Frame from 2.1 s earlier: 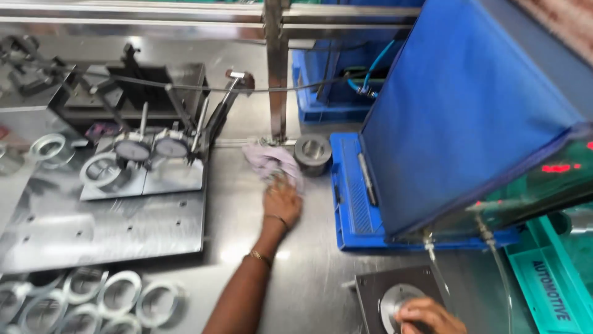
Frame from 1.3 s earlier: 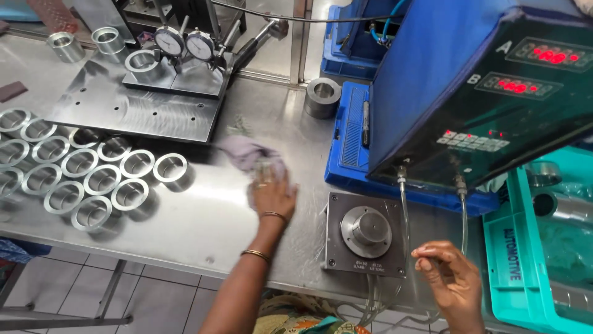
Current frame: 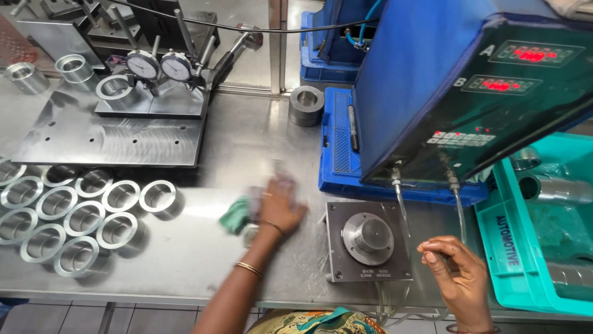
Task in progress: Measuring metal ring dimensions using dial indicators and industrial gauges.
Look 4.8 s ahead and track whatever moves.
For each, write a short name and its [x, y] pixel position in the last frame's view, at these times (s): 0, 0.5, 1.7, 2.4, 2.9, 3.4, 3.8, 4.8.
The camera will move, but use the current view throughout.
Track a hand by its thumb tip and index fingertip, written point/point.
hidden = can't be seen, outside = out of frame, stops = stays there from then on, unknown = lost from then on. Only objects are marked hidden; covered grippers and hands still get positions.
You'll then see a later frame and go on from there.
bunch of lilac, green and striped rags: [245, 213] [213, 161] [251, 80] [243, 94] stops
mint green cloth: hidden hidden hidden [472, 151] [587, 183] [409, 236] [353, 225] [329, 207]
left hand: [304, 207]/[290, 184] [234, 183]/[221, 165] [264, 96]/[255, 84] unknown
right hand: [426, 253]/[424, 248] [412, 238]/[410, 233] [535, 243]/[534, 237] [488, 135]/[492, 125] [537, 169]/[539, 139] [415, 206]/[398, 208] [370, 211]/[357, 209] [320, 222]/[332, 208]

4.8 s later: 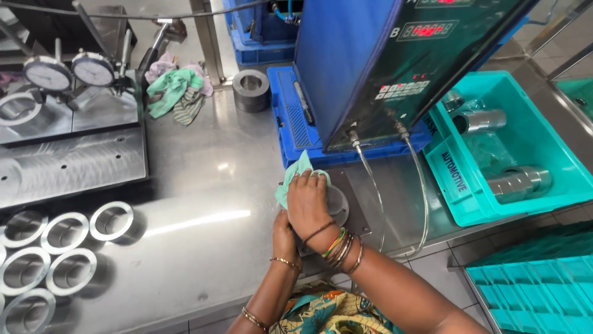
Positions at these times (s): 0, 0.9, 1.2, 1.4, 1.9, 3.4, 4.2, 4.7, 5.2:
mint green cloth: [296, 181] [344, 169] [323, 173] [351, 216] [321, 181] [373, 239] [368, 234] [349, 176] [269, 168]
left hand: [285, 207]/[293, 198] [273, 203]/[293, 203] [272, 203]/[294, 199] [275, 204]/[286, 201] [263, 203]/[296, 200] [265, 204]/[272, 201] [320, 214]/[323, 212] [371, 201]/[369, 173] [232, 128]/[271, 139]
right hand: [291, 198]/[300, 181] [346, 177]/[344, 162] [332, 178]/[329, 176] [332, 230]/[335, 226] [295, 191]/[306, 182] [375, 238]/[366, 242] [374, 245]/[374, 229] [374, 203]/[343, 186] [379, 190]/[332, 186]

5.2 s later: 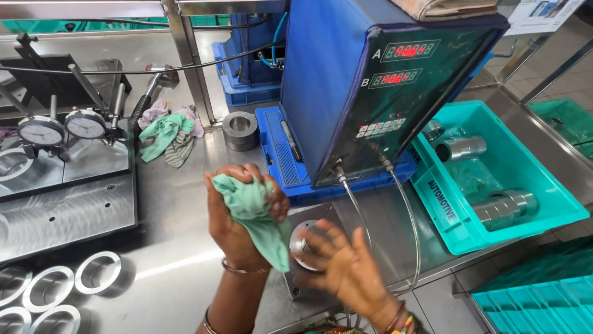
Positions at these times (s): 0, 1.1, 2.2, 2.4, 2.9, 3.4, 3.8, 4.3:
mint green cloth: [254, 215] [282, 136] [284, 154] stops
shiny steel ring: hidden hidden [438, 153] [446, 148] [426, 194] [317, 233] [317, 237] [315, 233]
left hand: [219, 178]/[255, 187] [296, 128]/[282, 124] unknown
right hand: [365, 224]/[320, 223] [341, 283]/[329, 269] [436, 159]/[422, 146] [443, 161]/[432, 137] [417, 212]/[416, 168] [308, 256]/[306, 210] [426, 163]/[429, 150] [443, 157]/[434, 142]

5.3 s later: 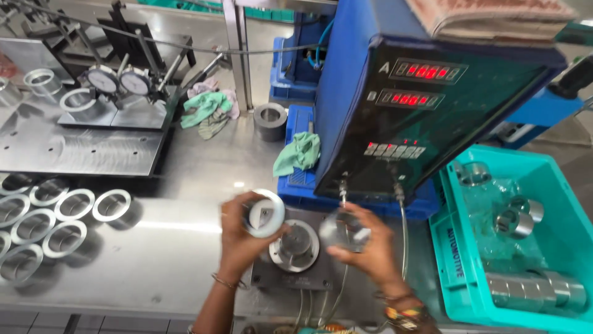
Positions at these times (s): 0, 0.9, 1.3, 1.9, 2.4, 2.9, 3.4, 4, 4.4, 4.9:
shiny steel ring: [262, 213] [210, 220] stops
shiny steel ring: [344, 232] [303, 243] [311, 247] [308, 243] [305, 240] [216, 250] [209, 254] stops
shiny steel ring: [512, 224] [512, 224] [526, 215] [533, 218] [462, 225] [294, 239] [298, 243] [302, 240] [299, 239] [240, 195]
shiny steel ring: [528, 208] [528, 208] [528, 208] [528, 208] [528, 208] [528, 208] [528, 208] [523, 211] [522, 206] [515, 211]
left hand: [286, 231]/[257, 198] [323, 267]/[294, 218] [313, 273]/[304, 223] [311, 267]/[305, 221] [312, 261]/[303, 224] [243, 254]/[216, 238] [276, 243]/[254, 221] [319, 267]/[306, 218] [312, 262]/[303, 219] [263, 206]/[240, 184]
right hand: [334, 250]/[348, 204] [368, 235]/[371, 211] [496, 214]/[524, 207] [536, 205]/[536, 208] [473, 224]/[468, 202] [282, 252]/[295, 241] [472, 175]/[476, 183] [502, 211]/[541, 210] [504, 203]/[524, 211] [530, 194]/[528, 196]

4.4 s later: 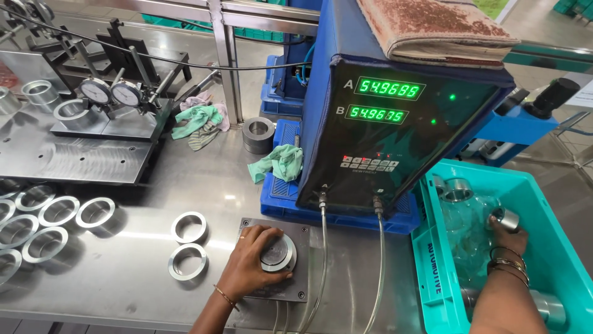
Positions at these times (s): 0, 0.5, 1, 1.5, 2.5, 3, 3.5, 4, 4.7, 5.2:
shiny steel ring: [276, 253] [218, 209] [227, 244] [219, 233] stops
shiny steel ring: [505, 220] [498, 225] [488, 222] [260, 253] [270, 259] [279, 258] [274, 259] [275, 259] [143, 251] [158, 276]
left hand: [287, 276]/[280, 233] [240, 220]/[217, 198] [239, 261]/[227, 245] [226, 242]/[215, 231] [263, 237]/[267, 232] [284, 279]/[282, 237] [281, 287]/[280, 242] [286, 287]/[279, 235] [176, 258]/[149, 242] [149, 259]/[148, 260]
right hand: [489, 217]/[509, 224] [513, 208]/[511, 210] [463, 236]/[459, 217] [258, 268]/[270, 252] [261, 269]/[261, 240] [408, 226]/[413, 221] [423, 254]/[457, 241] [423, 256]/[458, 244] [435, 258]/[466, 248] [442, 249]/[446, 237]

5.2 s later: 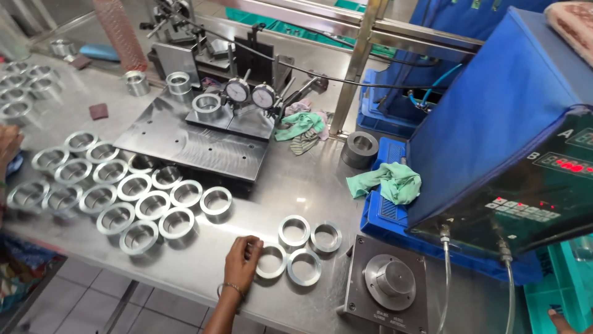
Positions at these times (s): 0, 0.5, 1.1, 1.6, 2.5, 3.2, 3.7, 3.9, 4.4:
shiny steel ring: [294, 232] [294, 232] [294, 232] [294, 232] [294, 232] [294, 232] [294, 232] [283, 225] [255, 196]
steel fixture plate with two dial indicators: [197, 139] [197, 139] [224, 138] [230, 150] [242, 159] [243, 164] [229, 145] stops
left hand: [263, 244]/[258, 244] [236, 219]/[244, 224] [165, 115]/[155, 111] [175, 120]/[168, 122] [188, 132]/[180, 130] [191, 127]/[184, 117] [261, 238]/[284, 226] [270, 238]/[274, 235] [248, 216]/[251, 208]
right hand: [543, 309]/[548, 298] [485, 254]/[486, 253] [272, 148]/[274, 152] [279, 157]/[277, 160] [289, 161]/[290, 166] [298, 186]/[308, 187] [317, 241]/[327, 234] [317, 244]/[324, 246] [298, 259]/[317, 237]

